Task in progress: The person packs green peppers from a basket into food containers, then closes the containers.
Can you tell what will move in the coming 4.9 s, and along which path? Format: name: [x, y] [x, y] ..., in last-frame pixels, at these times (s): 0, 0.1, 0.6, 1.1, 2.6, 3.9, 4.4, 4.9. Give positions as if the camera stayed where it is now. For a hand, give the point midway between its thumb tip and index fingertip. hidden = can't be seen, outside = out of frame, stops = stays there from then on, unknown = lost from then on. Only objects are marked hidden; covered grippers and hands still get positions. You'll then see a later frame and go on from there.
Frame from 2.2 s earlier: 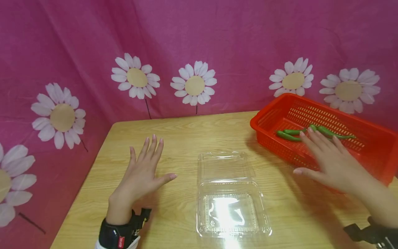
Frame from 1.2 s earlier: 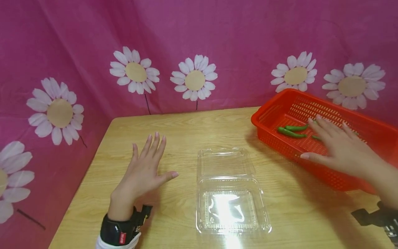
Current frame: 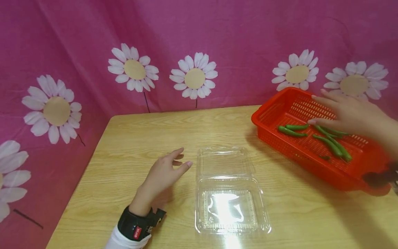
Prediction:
pair of green peppers: [292, 130] [292, 130] [292, 130] [292, 130] [290, 128] [288, 123] [298, 114] [309, 115]
clear plastic clamshell container: [229, 188] [229, 188] [229, 188] [229, 188] [228, 188] [226, 186] [225, 183] [223, 180]
left hand: [191, 154] [193, 157] [198, 160] [198, 164] [205, 173] [205, 171] stops
right hand: [307, 110] [305, 109] [298, 104] [290, 109] [287, 133] [288, 128] [296, 119] [306, 120]

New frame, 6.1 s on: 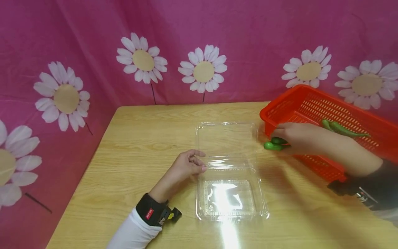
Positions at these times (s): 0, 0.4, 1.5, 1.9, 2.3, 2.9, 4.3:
pair of green peppers: [276, 144] [250, 158] [220, 204] [221, 206] [226, 199] stops
right hand: [275, 150] [253, 159] [223, 199] [220, 203] [226, 196] [230, 179] [289, 129]

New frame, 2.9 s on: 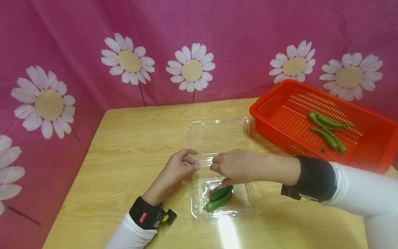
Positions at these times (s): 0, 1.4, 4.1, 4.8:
right hand: [223, 176] [278, 124] unknown

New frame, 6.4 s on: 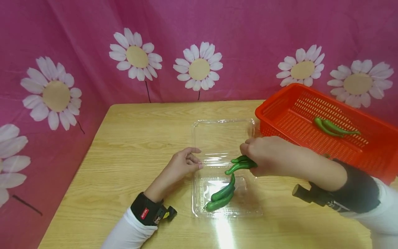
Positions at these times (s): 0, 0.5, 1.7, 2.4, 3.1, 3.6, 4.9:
pair of green peppers: [244, 163] [229, 186] [218, 202] [226, 201] stops
right hand: [251, 165] [237, 185] [230, 198] [228, 179] [242, 167] [267, 148] [332, 117]

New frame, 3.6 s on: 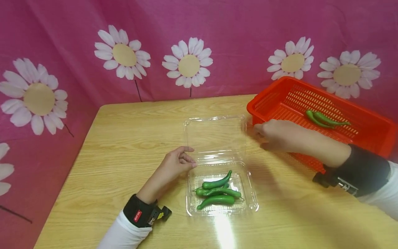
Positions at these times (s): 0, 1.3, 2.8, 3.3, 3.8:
pair of green peppers: [323, 120] [323, 120] [311, 116] [317, 108] [322, 103]
right hand: [259, 143] [322, 109] [310, 124] [314, 116] [320, 109]

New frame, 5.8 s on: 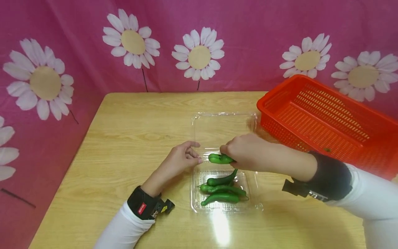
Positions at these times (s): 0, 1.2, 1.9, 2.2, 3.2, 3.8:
pair of green peppers: [222, 158] [211, 175] [220, 175] stops
right hand: [233, 161] [221, 173] [223, 167] [226, 161] [292, 130] [320, 118]

